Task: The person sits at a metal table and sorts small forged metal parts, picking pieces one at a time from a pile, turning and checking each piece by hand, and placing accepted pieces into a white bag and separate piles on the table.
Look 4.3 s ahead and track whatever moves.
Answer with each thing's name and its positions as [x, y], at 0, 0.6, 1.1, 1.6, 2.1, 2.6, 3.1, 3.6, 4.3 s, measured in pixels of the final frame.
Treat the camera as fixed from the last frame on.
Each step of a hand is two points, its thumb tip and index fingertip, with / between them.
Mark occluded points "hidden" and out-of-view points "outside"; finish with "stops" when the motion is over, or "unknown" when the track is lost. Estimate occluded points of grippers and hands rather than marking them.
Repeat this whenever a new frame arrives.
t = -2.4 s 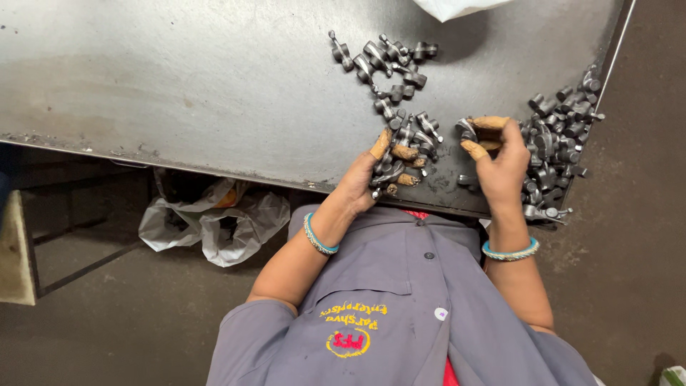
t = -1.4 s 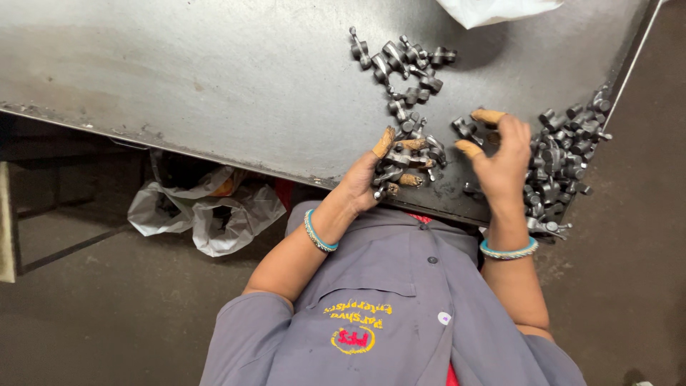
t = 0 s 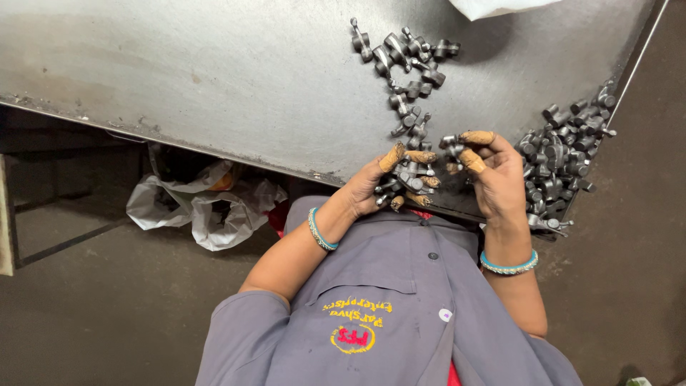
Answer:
handful of forged metal parts: [403, 180] [396, 171] [400, 176] [406, 174] [454, 90] hidden hidden hidden hidden
forged metal rocker arm: hidden [431, 152] [455, 153] [442, 166] hidden hidden hidden hidden hidden
forged metal rocker arm: hidden hidden hidden hidden hidden [420, 134] [426, 129] [478, 149] [386, 138]
left hand: [398, 154]/[423, 157] [374, 152]/[413, 141] [382, 156]/[421, 146] [389, 157]/[423, 146] [433, 34]/[483, 28] outside [383, 113]/[382, 47] [436, 141]/[424, 90] [379, 122]/[389, 119]
right hand: [464, 152]/[467, 139] [428, 168]/[441, 142] [470, 154]/[463, 145] [456, 168]/[452, 156] [493, 160]/[509, 145] [450, 161]/[465, 144] [416, 145]/[439, 115] [485, 158]/[493, 140] [430, 168]/[432, 148]

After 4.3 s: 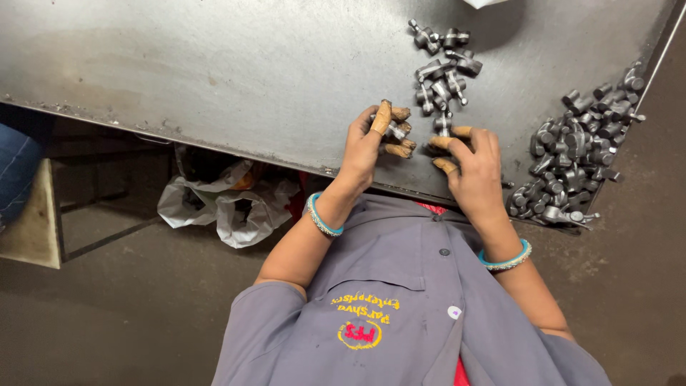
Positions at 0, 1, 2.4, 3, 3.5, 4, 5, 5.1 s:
handful of forged metal parts: [394, 131] [397, 142] [398, 161] [398, 161] [397, 148] [397, 149] hidden hidden
forged metal rocker arm: hidden hidden [453, 128] [474, 144] [400, 137] hidden hidden hidden
forged metal rocker arm: hidden hidden [431, 130] [431, 130] [436, 131] [447, 141] hidden hidden
left hand: [387, 115]/[397, 112] [412, 116]/[420, 112] [395, 120]/[420, 145] [404, 124]/[429, 134] [380, 110]/[418, 125] [395, 117]/[418, 125] outside outside
right hand: [439, 160]/[440, 139] [438, 141]/[457, 116] [448, 145]/[456, 118] [479, 148]/[485, 130] [435, 142]/[437, 117] [457, 144]/[457, 129] [437, 115]/[459, 77] [433, 109]/[456, 73]

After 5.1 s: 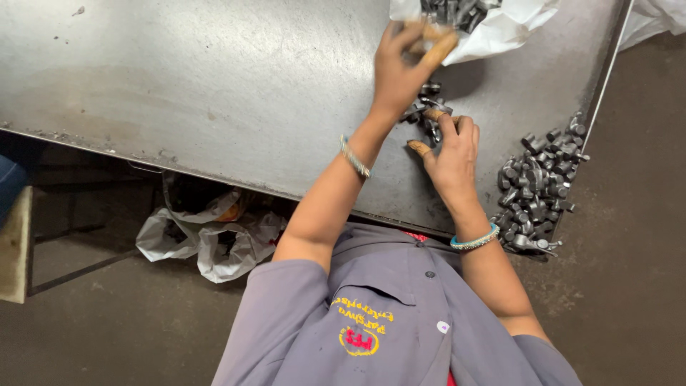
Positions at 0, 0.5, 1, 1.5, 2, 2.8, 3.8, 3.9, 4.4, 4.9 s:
handful of forged metal parts: hidden hidden hidden hidden [390, 185] [397, 186] [379, 174] [380, 174] [387, 176] [375, 172]
forged metal rocker arm: [433, 128] [444, 158] [461, 182] [386, 176] hidden hidden hidden hidden hidden hidden
forged metal rocker arm: hidden hidden [432, 123] [429, 131] [456, 167] hidden hidden hidden hidden hidden
forged metal rocker arm: hidden hidden [421, 141] [414, 140] [414, 140] [414, 140] [429, 134] [429, 134] [438, 139] [378, 161]
left hand: [459, 35]/[449, 19] [413, 117]/[439, 91] [414, 150]/[417, 122] [393, 157]/[401, 155] [400, 160]/[407, 167] [397, 156]/[416, 172] [365, 141]/[397, 152] [368, 141]/[400, 152] [381, 153]/[401, 156] [365, 143]/[391, 143]
right hand: [411, 145]/[430, 116] [435, 165]/[452, 150] [475, 175]/[464, 170] [438, 138]/[424, 116] [456, 170]/[461, 152] [444, 128]/[464, 112] [424, 145]/[436, 129] [428, 152]/[442, 130] [449, 145]/[453, 130] [411, 170]/[415, 147]

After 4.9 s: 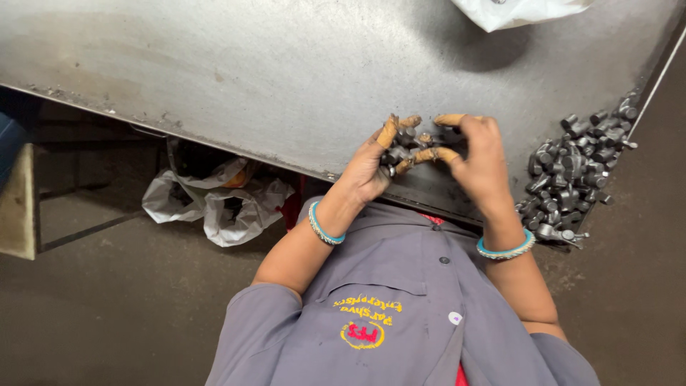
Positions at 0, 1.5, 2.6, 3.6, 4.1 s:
handful of forged metal parts: [399, 150] [422, 162] hidden hidden hidden
forged metal rocker arm: [446, 138] [480, 158] hidden hidden hidden
forged metal rocker arm: [486, 192] [486, 192] [486, 192] [497, 194] [529, 196]
left hand: [390, 118]/[418, 119] [424, 135]/[438, 139] unknown
right hand: [440, 151]/[447, 126] [508, 150]/[488, 156] [525, 189]/[537, 173] [519, 209]/[540, 193] [552, 216]/[568, 206]

